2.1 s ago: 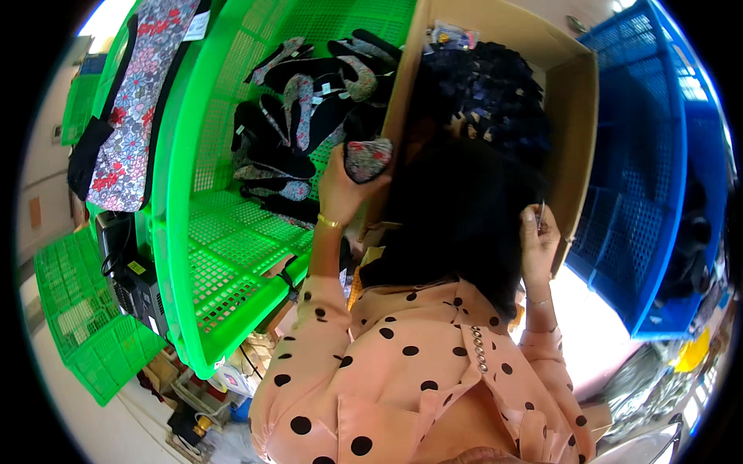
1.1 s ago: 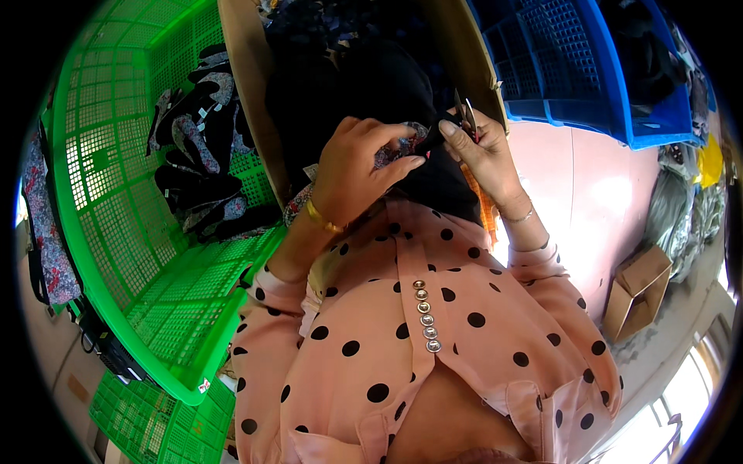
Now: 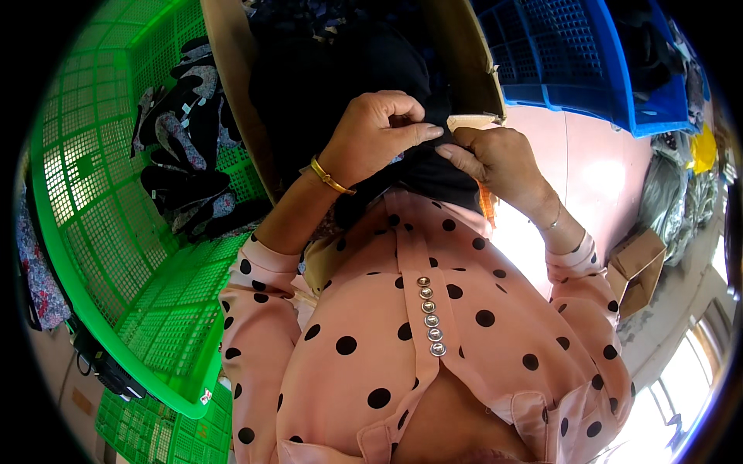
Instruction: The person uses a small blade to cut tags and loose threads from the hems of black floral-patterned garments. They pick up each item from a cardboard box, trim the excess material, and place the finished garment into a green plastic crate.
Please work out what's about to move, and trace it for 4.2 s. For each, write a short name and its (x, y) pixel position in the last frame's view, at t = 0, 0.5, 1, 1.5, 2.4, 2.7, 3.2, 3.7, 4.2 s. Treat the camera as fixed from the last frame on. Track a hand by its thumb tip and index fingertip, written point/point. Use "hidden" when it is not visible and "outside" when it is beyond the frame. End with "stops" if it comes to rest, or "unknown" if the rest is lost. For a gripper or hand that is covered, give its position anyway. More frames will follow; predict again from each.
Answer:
small metal thread snips: (450, 142) (463, 112) (442, 130) (435, 138) (442, 163) (422, 164) (413, 149) (419, 131) (426, 101)
black shoe upper with floral lining: (385, 169) (380, 158) (393, 169) (402, 187) (413, 221) (404, 229) (381, 184) (374, 158) (375, 147)
left hand: (433, 129)/(418, 133) (371, 103)/(358, 82) (405, 152)/(402, 137) (411, 157)/(419, 141) (389, 221)/(402, 184) (408, 287)/(416, 223) (375, 210)/(376, 186) (351, 126)/(341, 119) (335, 117)/(336, 101)
right hand: (439, 153)/(465, 156) (466, 112)/(457, 139) (435, 145)/(452, 128) (435, 155)/(461, 139) (430, 218)/(433, 196) (421, 232)/(410, 196) (402, 210)/(400, 180) (422, 138)/(418, 117) (414, 112)/(426, 89)

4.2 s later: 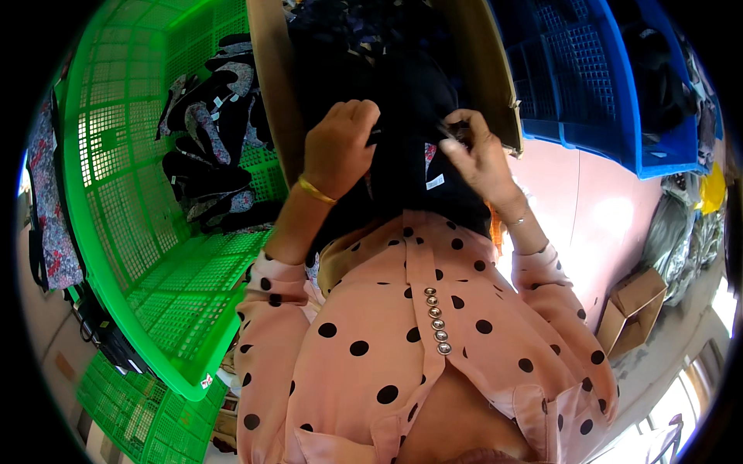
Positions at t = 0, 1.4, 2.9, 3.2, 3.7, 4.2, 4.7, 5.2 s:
small metal thread snips: (453, 131) (448, 125) (463, 188) (485, 181) (467, 193) (465, 182) (518, 111) (461, 172)
black shoe upper with floral lining: (402, 168) (400, 171) (382, 144) (387, 141) (370, 147) (370, 154) stops
left hand: (368, 135)/(372, 121) (346, 78)/(344, 61) (334, 117)/(347, 106) (406, 167)/(397, 143) (436, 204)/(412, 155) (423, 211)/(409, 183) (415, 216)/(406, 180) (422, 225)/(406, 186)
right hand: (441, 140)/(454, 119) (440, 138)/(459, 133) (441, 207)/(454, 156) (456, 190)/(463, 162) (436, 192)/(442, 172) (451, 189)/(447, 156) (498, 116)/(489, 121) (452, 194)/(477, 175)

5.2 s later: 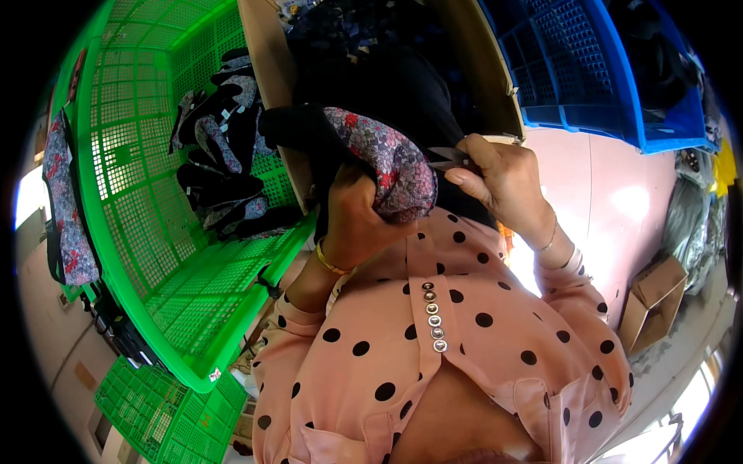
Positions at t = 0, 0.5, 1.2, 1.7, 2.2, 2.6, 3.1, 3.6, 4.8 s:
small metal thread snips: (450, 159) (439, 154) (426, 214) (442, 223) (389, 86) (406, 133) (426, 97) (539, 48) (440, 73)
black shoe upper with floral lining: (363, 151) (361, 151) (421, 231) (417, 234) (375, 126) (392, 155) (394, 130) (485, 93) hidden
left hand: (417, 215)/(397, 177) (419, 214)/(397, 178) (419, 271)/(430, 235) (417, 257)/(416, 241) (376, 109)/(371, 98) (386, 126)/(383, 114) (386, 128)/(380, 94) (309, 110)/(301, 107) (270, 204)/(263, 214)
right hand: (442, 181)/(468, 161) (442, 163)/(466, 160) (418, 245)/(437, 216) (427, 259)/(428, 264) (384, 109)/(394, 105) (421, 165)/(421, 131) (409, 114)/(426, 98) (515, 59)/(517, 56) (437, 71)/(430, 89)

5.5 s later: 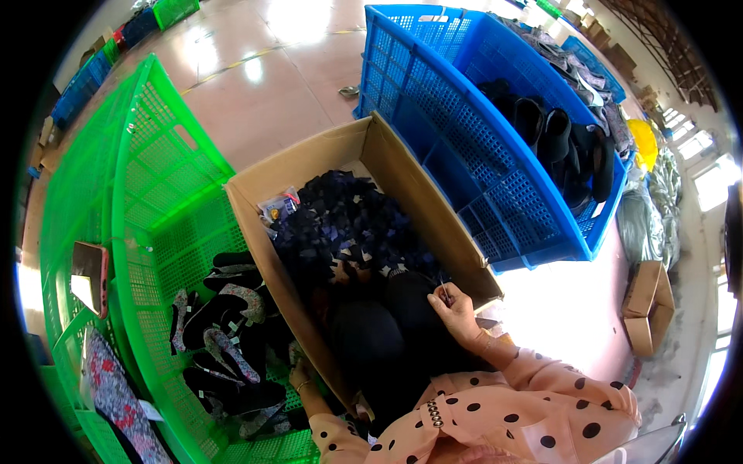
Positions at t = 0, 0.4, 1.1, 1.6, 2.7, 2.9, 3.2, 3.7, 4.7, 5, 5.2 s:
small metal thread snips: (446, 295) (433, 312) (482, 347) (490, 343) (490, 338) (508, 309) (481, 335) (455, 342) (472, 311) (503, 304) (499, 318)
black shoe upper with floral lining: (290, 350) (325, 359) (463, 373) (472, 377) (465, 368) (447, 367) (432, 367) (426, 373) (414, 368) (418, 359) (431, 363)
left hand: (298, 359)/(300, 363) (332, 371)/(321, 370) (471, 376)/(462, 362) (463, 358)/(459, 362) (478, 375)/(469, 339) (457, 357)/(448, 335) (406, 354)/(396, 329) (393, 362)/(387, 338) (357, 368)/(361, 348) (391, 407)/(379, 394) (396, 398)/(386, 390)
right hand: (431, 295)/(434, 298) (431, 323)/(425, 310) (481, 367)/(471, 352) (490, 356)/(496, 337) (482, 352)/(480, 348) (504, 318)/(485, 322) (489, 343)/(469, 329) (460, 355)/(454, 338) (480, 312)/(461, 321) (511, 304)/(489, 315) (505, 319)/(490, 326)

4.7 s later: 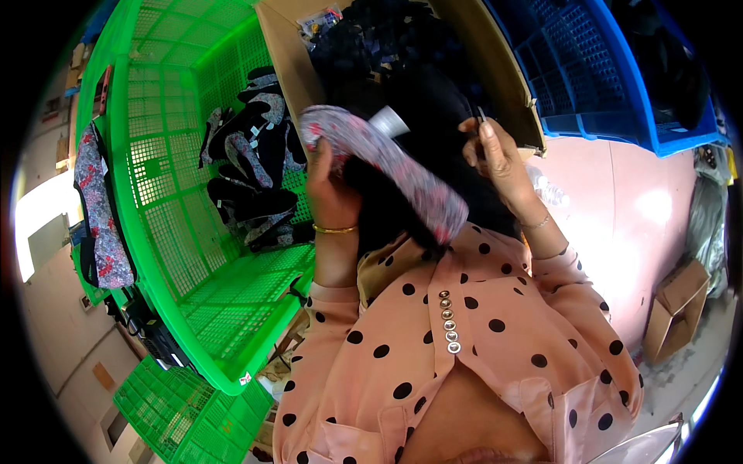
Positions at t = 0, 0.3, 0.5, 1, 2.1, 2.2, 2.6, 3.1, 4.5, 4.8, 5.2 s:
small metal thread snips: (481, 119) (530, 137) (522, 155) (482, 154) (500, 110) (496, 108) (476, 129) (460, 149) (524, 174) (516, 170) (518, 154)
black shoe upper with floral lining: (392, 172) (409, 170) (416, 173) (422, 182) (427, 167) (427, 167) (437, 165) (444, 176) (474, 205) (475, 205) (467, 192)
left hand: (320, 148)/(334, 128) (357, 215)/(353, 197) (358, 200)/(349, 186) (474, 130)/(464, 127) (405, 95)/(388, 71) (441, 152)/(429, 126) (442, 155)/(438, 142) (448, 167)/(454, 153) (459, 197)/(463, 172) (473, 177)/(474, 163) (457, 142)/(456, 144)
right hand: (487, 120)/(466, 132) (539, 140)/(511, 148) (527, 157)/(509, 164) (493, 162)/(488, 171) (509, 113)/(486, 133) (507, 112)/(485, 128) (470, 142)/(482, 131) (461, 165)/(483, 154) (494, 222)/(496, 172) (489, 215)/(490, 170) (493, 185)/(500, 149)

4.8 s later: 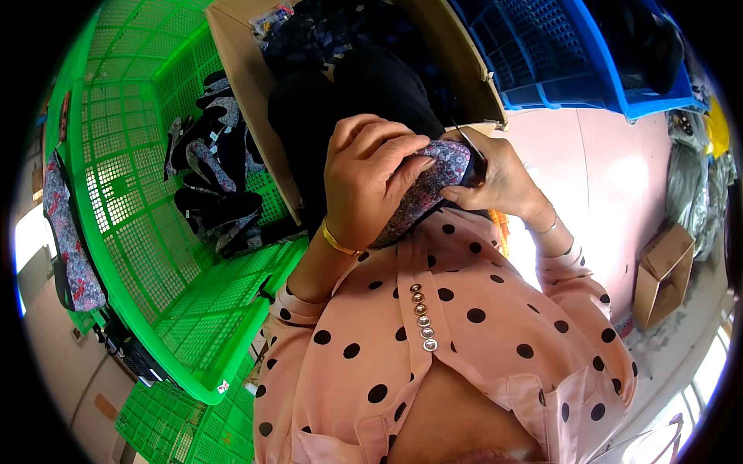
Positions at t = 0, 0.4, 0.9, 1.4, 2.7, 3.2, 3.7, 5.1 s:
small metal thread snips: (469, 142) (471, 126) (430, 119) (447, 75) (408, 179) (375, 201) (369, 187) (379, 161)
black shoe upper with floral lining: (427, 183) (419, 171) (416, 161) (410, 165) (405, 216) (372, 230) (361, 219) (363, 186)
left hand: (420, 154)/(419, 138) (400, 120)/(399, 122) (392, 112)/(391, 118) (360, 111)/(348, 104) (377, 209)/(391, 198) (383, 271)/(380, 209) (380, 257)/(383, 218) (371, 176)/(346, 161)
right hand: (444, 192)/(440, 146) (446, 161)/(452, 123) (430, 138)/(461, 123) (449, 76)/(451, 101) (410, 221)/(386, 207) (366, 228)/(375, 210) (373, 228)/(369, 203) (376, 186)/(378, 184)

